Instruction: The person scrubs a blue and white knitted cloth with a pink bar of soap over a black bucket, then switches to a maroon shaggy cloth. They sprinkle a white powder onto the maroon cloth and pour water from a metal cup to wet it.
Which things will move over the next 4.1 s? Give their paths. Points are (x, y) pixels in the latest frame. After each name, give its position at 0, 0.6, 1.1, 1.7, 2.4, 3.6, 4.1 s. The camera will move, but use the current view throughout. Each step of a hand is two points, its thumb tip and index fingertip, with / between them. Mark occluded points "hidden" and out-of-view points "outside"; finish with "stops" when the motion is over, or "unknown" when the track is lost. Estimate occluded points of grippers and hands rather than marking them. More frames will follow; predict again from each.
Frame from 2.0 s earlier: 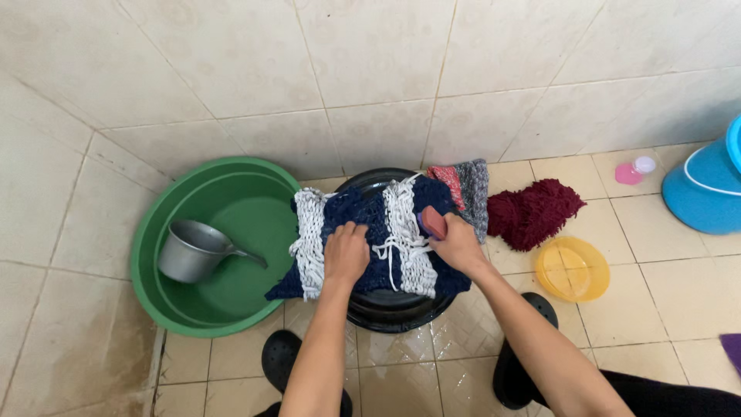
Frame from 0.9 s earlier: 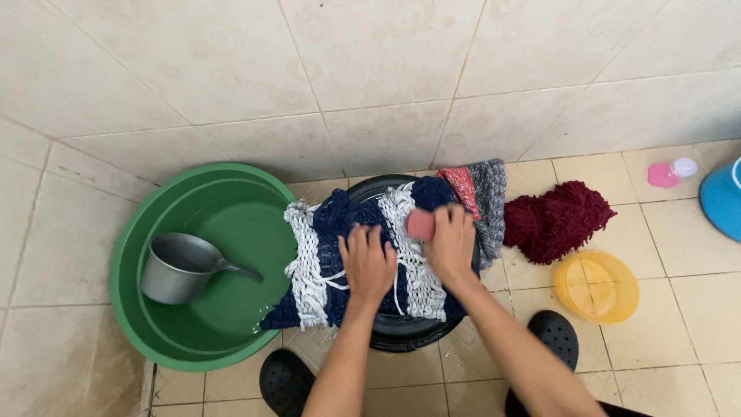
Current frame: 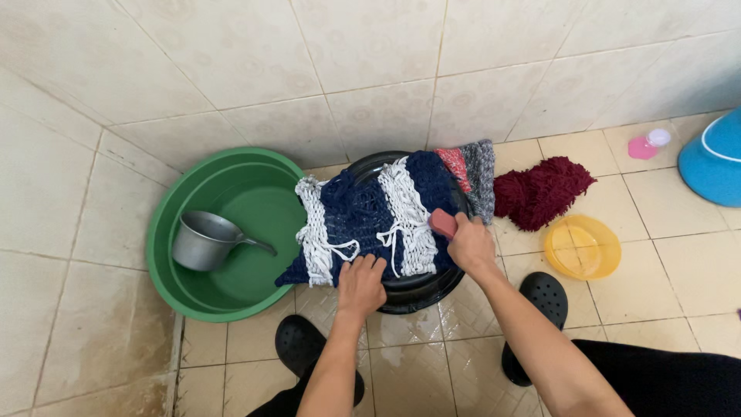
pink bar of soap: (443, 224) (409, 237) (406, 230) (409, 236) (413, 239) (414, 242) (444, 224)
left hand: (375, 282)/(380, 272) (394, 253)/(397, 225) (378, 246)/(375, 224) (373, 247)/(372, 228) (372, 248)/(371, 229) (375, 247)/(372, 227) (379, 249)/(373, 225)
right hand: (456, 237)/(459, 223) (409, 258)/(420, 227) (404, 248)/(410, 231) (405, 255)/(405, 238) (412, 262)/(410, 239) (412, 266)/(414, 244) (441, 240)/(444, 221)

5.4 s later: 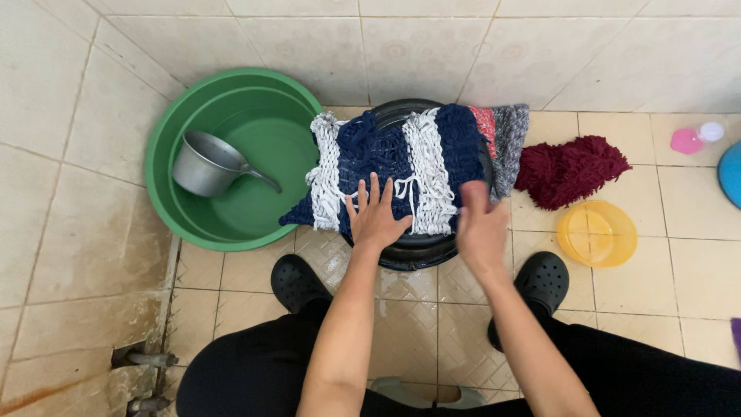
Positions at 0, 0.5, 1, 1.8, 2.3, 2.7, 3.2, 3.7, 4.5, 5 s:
pink bar of soap: (474, 195) (485, 190) (462, 192) (481, 193) (501, 196) (502, 197) (430, 206) (467, 185) (437, 205) (457, 192)
left hand: (410, 221)/(389, 179) (410, 217)/(390, 180) (406, 215)/(389, 180) (404, 215)/(392, 181) (398, 208)/(393, 180) (458, 213)/(475, 176) (404, 216)/(406, 208) (412, 219)/(410, 197) (411, 221)/(419, 209) (413, 222)/(418, 212)
right hand: (464, 210)/(468, 188) (473, 204)/(484, 181) (453, 210)/(460, 188) (467, 208)/(478, 186) (489, 209)/(499, 190) (491, 212)/(500, 188) (427, 227)/(429, 204) (457, 202)/(463, 182) (434, 225)/(438, 203) (446, 208)/(456, 187)

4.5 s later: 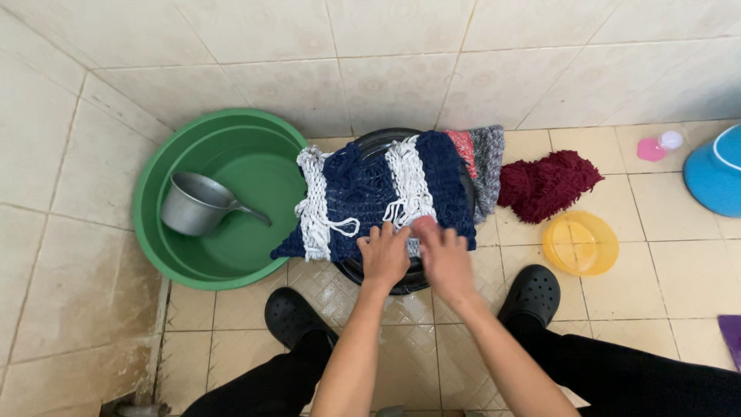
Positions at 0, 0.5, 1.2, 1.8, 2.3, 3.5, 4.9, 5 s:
pink bar of soap: (425, 228) (442, 213) (420, 227) (418, 234) (442, 216) (456, 213) (408, 189) (421, 182)
left hand: (401, 246)/(407, 233) (404, 247)/(407, 237) (403, 249)/(403, 237) (404, 250)/(401, 238) (403, 248)/(404, 235) (399, 237)/(394, 227) (378, 200)/(374, 177) (379, 200)/(374, 179)
right hand: (424, 247)/(425, 226) (433, 230)/(441, 208) (418, 247)/(421, 228) (417, 259)/(419, 237) (435, 233)/(440, 215) (449, 231)/(455, 211) (406, 213)/(406, 191) (420, 200)/(422, 179)

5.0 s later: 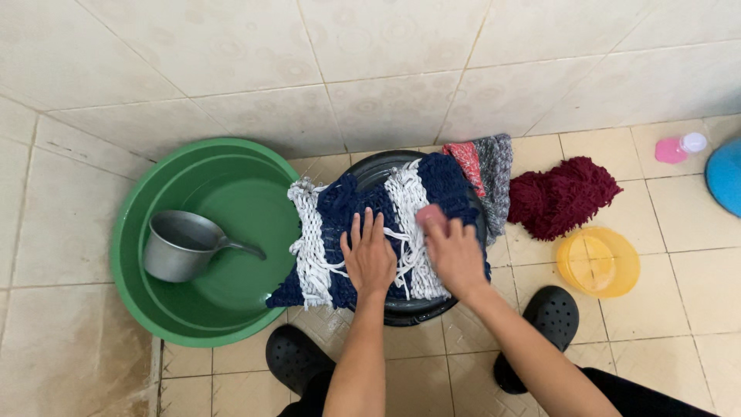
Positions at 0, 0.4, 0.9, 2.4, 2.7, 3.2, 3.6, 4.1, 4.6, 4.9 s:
pink bar of soap: (431, 219) (405, 226) (403, 224) (432, 168) (387, 205) (384, 200) (441, 152) (427, 167) (426, 171) (436, 161)
left hand: (384, 238)/(378, 215) (386, 236)/(379, 211) (386, 238)/(379, 211) (384, 238)/(368, 206) stops
right hand: (430, 239)/(431, 216) (407, 248)/(407, 224) (408, 243)/(407, 219) (426, 190)/(430, 171) (393, 228)/(391, 212) (389, 223)/(391, 208) (431, 172)/(438, 159) (425, 189)/(430, 174) (425, 195)/(431, 182) (429, 180)/(437, 166)

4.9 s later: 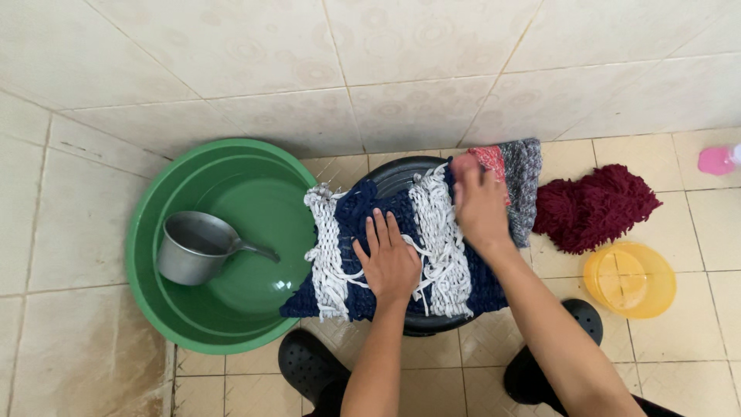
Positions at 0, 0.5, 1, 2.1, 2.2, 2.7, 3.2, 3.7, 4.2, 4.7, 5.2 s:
pink bar of soap: (465, 167) (474, 159) (471, 167) (450, 177) (484, 157) (450, 193) (444, 226) (438, 250) (445, 273) (453, 274) (474, 270)
left hand: (404, 246)/(386, 214) (406, 245)/(388, 213) (404, 244)/(388, 213) (404, 246)/(389, 215) (405, 246)/(389, 214) (407, 245)/(390, 215) (406, 245)/(391, 215) (409, 261)/(404, 227) (424, 281)/(409, 249) (424, 286)/(407, 254) (420, 286)/(407, 256)
right hand: (457, 187)/(466, 172) (462, 179)/(473, 166) (461, 191)/(472, 176) (450, 202)/(455, 183) (469, 181)/(478, 163) (448, 214)/(452, 196) (440, 249)/(445, 226) (434, 274)/(440, 249) (438, 299)/(449, 271) (451, 297)/(462, 269) (468, 291)/(480, 266)

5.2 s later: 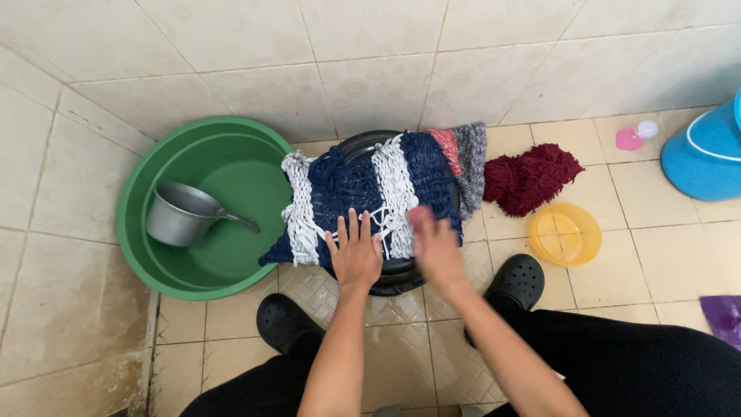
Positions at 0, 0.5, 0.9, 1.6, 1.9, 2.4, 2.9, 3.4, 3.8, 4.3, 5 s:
pink bar of soap: (420, 218) (448, 209) (437, 215) (452, 207) (399, 233) (418, 216) (429, 210) (441, 200) (400, 222) (385, 210) (374, 188)
left hand: (377, 237)/(365, 212) (376, 237)/(364, 214) (375, 238)/(363, 214) (377, 241)/(366, 216) (378, 241)/(366, 215) (380, 241)/(367, 216) (378, 241)/(366, 217) (380, 241)/(366, 217) (371, 233)/(361, 219) (351, 212)/(350, 216) (353, 219)/(340, 195)
right hand: (417, 237)/(425, 214) (440, 227)/(451, 203) (431, 236)/(440, 215) (444, 223)/(457, 201) (401, 251)/(407, 230) (417, 233)/(419, 211) (425, 227)/(430, 205) (436, 218)/(442, 198) (403, 243)/(404, 223) (387, 232)/(388, 210) (376, 206)/(378, 187)

